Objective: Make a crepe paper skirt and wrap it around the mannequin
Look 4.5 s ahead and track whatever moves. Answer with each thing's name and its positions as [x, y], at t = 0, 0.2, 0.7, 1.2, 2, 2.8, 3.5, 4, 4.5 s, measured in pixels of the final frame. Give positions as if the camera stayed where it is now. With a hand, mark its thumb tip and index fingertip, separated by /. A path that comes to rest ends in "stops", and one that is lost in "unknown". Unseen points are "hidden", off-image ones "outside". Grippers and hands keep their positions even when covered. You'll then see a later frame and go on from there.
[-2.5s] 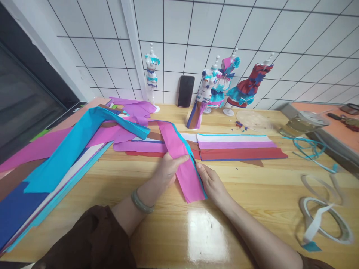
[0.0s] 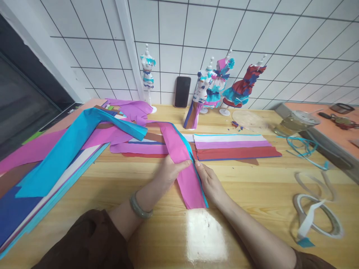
left hand: [192, 161]/[190, 152] [192, 160]/[190, 152] [188, 154]/[189, 150] [185, 153]/[183, 149] [189, 156]/[185, 148] stops

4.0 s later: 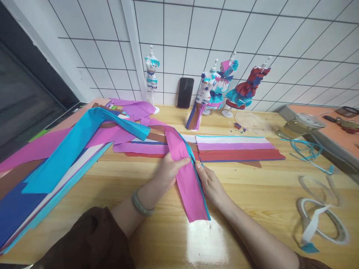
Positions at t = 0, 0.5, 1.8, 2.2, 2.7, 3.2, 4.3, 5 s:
pink crepe paper strip with blue edge: [183, 162] [183, 162] [163, 176] [162, 175] [161, 176] hidden [165, 186] [194, 180]
black and yellow thread snips: [195, 164] [195, 163] [183, 180] [183, 180] [192, 179] [201, 163] [194, 169] [212, 159]
left hand: [192, 158]/[189, 151] [192, 157]/[188, 150] [150, 133]/[154, 124] [152, 134]/[156, 124] [161, 142]/[159, 138] unknown
right hand: [196, 164]/[192, 175] [197, 163]/[194, 175] [187, 179]/[190, 195] [187, 179]/[189, 195] [195, 171]/[187, 183] [198, 165]/[196, 173] [188, 174]/[185, 175] [198, 162]/[205, 166]

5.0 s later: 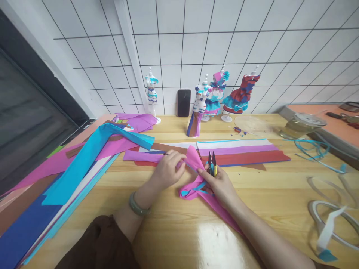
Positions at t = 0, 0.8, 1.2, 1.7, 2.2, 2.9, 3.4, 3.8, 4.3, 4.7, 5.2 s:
pink crepe paper strip with blue edge: [196, 185] [200, 182] [201, 185] [177, 174] [179, 182] [189, 179] [185, 175] [172, 166] [179, 191] [191, 205] [192, 197]
black and yellow thread snips: [212, 164] [219, 161] [216, 161] [210, 164] [204, 170] [214, 167] [213, 164] [205, 164] [224, 158] [214, 160] [235, 153]
light purple crepe paper strip: [147, 156] [139, 157] stops
left hand: [185, 166]/[191, 162] [164, 150]/[168, 140] [200, 180]/[197, 181] [167, 144]/[171, 143] [169, 147]/[170, 146] [182, 159]/[182, 154] [180, 155]/[181, 154] [167, 146]/[164, 144] [190, 170]/[189, 166] unknown
right hand: [199, 168]/[207, 171] [209, 163]/[213, 167] [207, 163]/[208, 167] [204, 164]/[199, 173] [197, 176]/[194, 176] [203, 171]/[201, 166] [203, 168]/[202, 163] [201, 166]/[200, 164] [212, 161]/[214, 161] [201, 166]/[207, 163] [223, 152]/[228, 160]

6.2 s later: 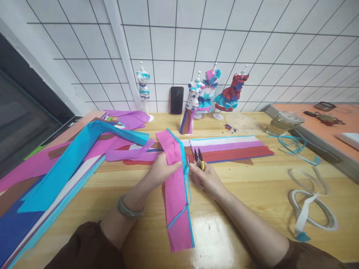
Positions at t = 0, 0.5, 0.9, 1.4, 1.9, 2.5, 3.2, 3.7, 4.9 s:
pink crepe paper strip with blue edge: [176, 183] [174, 182] [176, 180] [167, 172] [173, 176] [175, 179] [174, 175] [177, 178] [181, 180]
black and yellow thread snips: [199, 159] [196, 163] [194, 167] [196, 164] [215, 158] [193, 172] [187, 172] [189, 171] [191, 171]
left hand: [183, 163]/[183, 156] [180, 161]/[180, 157] [181, 161]/[180, 158] [172, 154]/[170, 146] [174, 156]/[172, 148] [178, 159]/[176, 153] [177, 155]/[172, 144] [182, 159]/[177, 151] [186, 164]/[183, 156]

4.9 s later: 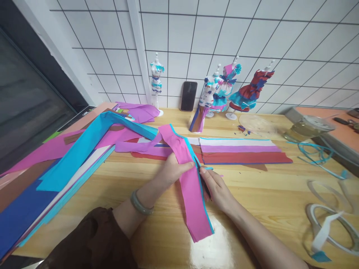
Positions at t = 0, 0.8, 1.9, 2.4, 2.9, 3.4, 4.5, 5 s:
pink crepe paper strip with blue edge: [189, 178] [191, 177] [192, 182] [192, 182] [192, 182] [191, 186] [193, 189] [193, 189]
right hand: [200, 169]/[203, 188] [201, 169]/[202, 185] [201, 168]/[202, 184] [201, 168]/[200, 181] [200, 168]/[200, 181] [200, 169]/[198, 181] [201, 169]/[201, 182] [200, 169]/[201, 182]

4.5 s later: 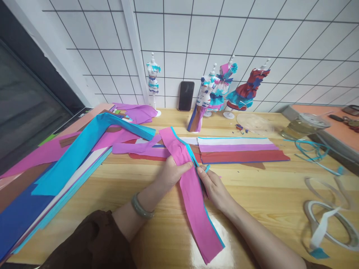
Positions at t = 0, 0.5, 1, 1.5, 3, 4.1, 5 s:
pink crepe paper strip with blue edge: [191, 190] [191, 190] [191, 190] [191, 192] [194, 199] [196, 198] [192, 197]

